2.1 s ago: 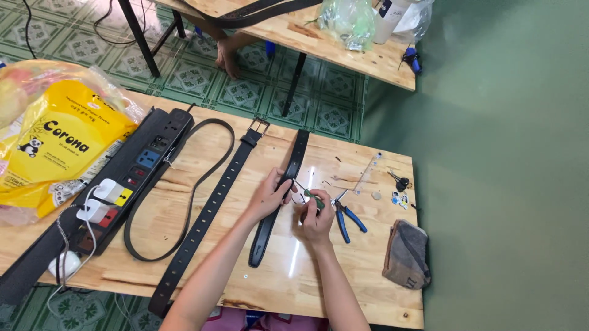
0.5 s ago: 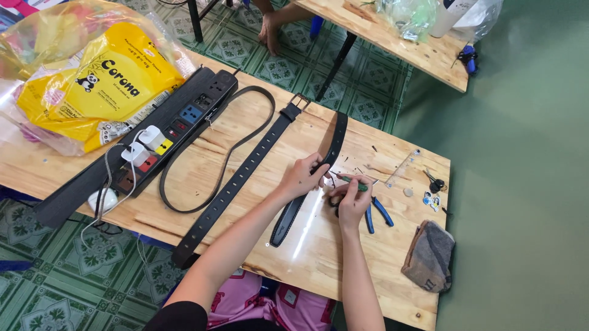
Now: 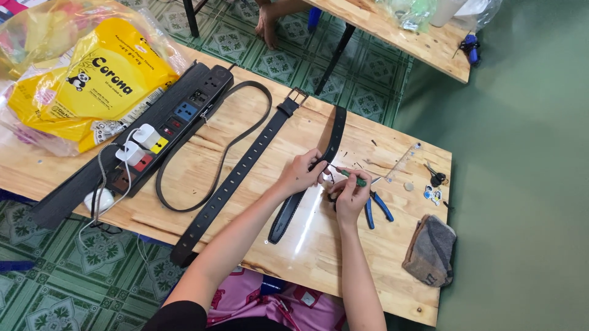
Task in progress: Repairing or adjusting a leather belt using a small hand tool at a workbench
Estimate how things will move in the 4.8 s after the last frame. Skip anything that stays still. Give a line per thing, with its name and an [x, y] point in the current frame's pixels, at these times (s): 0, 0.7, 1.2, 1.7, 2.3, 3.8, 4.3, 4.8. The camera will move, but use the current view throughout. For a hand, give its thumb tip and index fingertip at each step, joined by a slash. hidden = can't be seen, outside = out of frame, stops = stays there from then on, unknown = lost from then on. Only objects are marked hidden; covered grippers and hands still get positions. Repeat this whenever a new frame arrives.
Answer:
right hand: [357, 173]/[354, 172] [345, 178]/[343, 177] [340, 175]/[340, 174] stops

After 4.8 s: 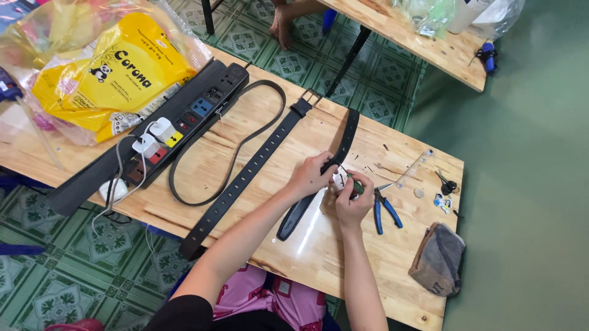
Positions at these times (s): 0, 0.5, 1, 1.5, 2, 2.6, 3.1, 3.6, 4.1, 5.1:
small green-handled screwdriver: [352, 181] [358, 179] [351, 181] [350, 180] [349, 180] [351, 184] [349, 182] [348, 181] [352, 173] [341, 177]
right hand: [352, 175]/[352, 177] [357, 177]/[357, 180] [350, 175]/[349, 178] [347, 174]/[344, 174] [345, 174]/[343, 173] [349, 177]/[346, 176] [347, 177]/[345, 176] [347, 176]/[344, 176] [360, 167]/[373, 159] [328, 177]/[337, 166]

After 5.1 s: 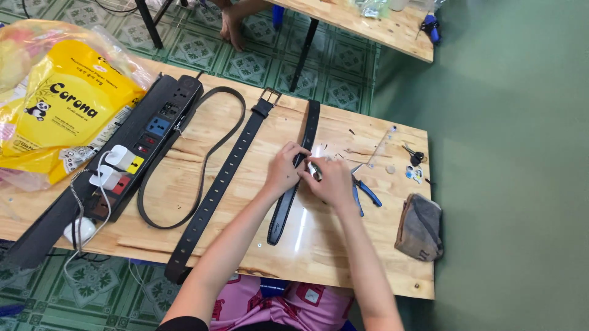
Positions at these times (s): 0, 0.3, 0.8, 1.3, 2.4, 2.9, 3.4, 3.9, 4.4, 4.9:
small green-handled screwdriver: [314, 169] [320, 172] [323, 176] [325, 176] [325, 170] [321, 170] [327, 173] [329, 171] [334, 162] [329, 166]
left hand: [305, 161]/[310, 156] [308, 164]/[297, 133] [309, 163]/[309, 155] stops
right hand: [301, 172]/[308, 159] [312, 168]/[314, 163] [315, 170]/[316, 168] [318, 168]/[317, 168] [319, 164]/[319, 164] [314, 163]/[314, 161] [323, 167]/[321, 166] [327, 166]/[322, 166] [339, 161]/[334, 160] [332, 163]/[327, 162]

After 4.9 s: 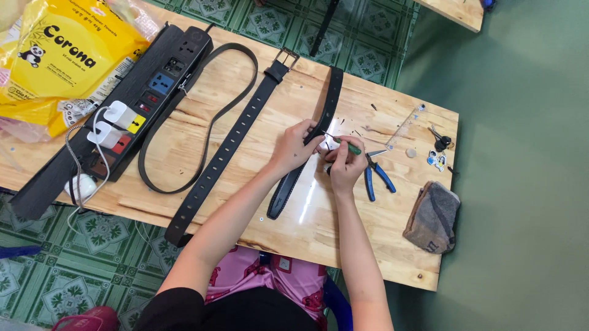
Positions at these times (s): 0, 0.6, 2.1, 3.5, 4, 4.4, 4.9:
right hand: [346, 140]/[341, 138] [336, 140]/[334, 139] [345, 142]/[347, 142] [352, 139]/[352, 136] [351, 139]/[350, 136] [347, 140]/[346, 139] [341, 144]/[340, 144]

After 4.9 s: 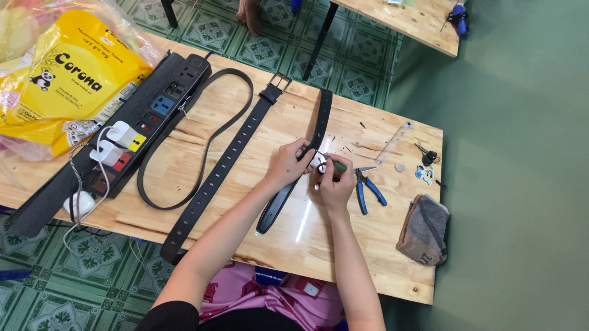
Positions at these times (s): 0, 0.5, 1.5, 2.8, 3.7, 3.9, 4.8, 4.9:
right hand: [331, 159]/[331, 159] [327, 158]/[327, 157] [329, 161]/[337, 159] [344, 160]/[349, 150] [345, 159]/[352, 152] [343, 161]/[353, 151] [342, 161]/[350, 155] [342, 163]/[350, 155]

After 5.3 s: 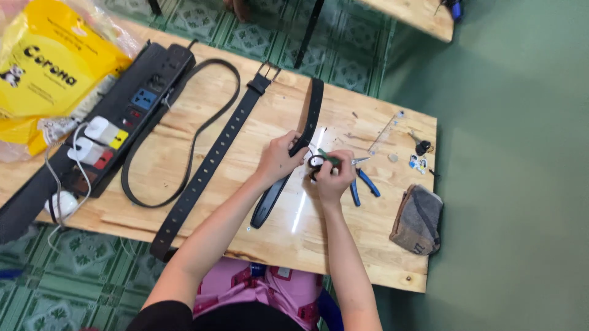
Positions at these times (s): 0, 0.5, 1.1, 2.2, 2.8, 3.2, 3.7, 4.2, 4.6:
left hand: [305, 150]/[305, 143] [304, 152]/[304, 144] [301, 153]/[301, 145] [301, 151]/[301, 143] [303, 151]/[301, 142] [301, 148]/[302, 138] [303, 147]/[304, 138] [304, 142]/[305, 133] [299, 139]/[301, 130]

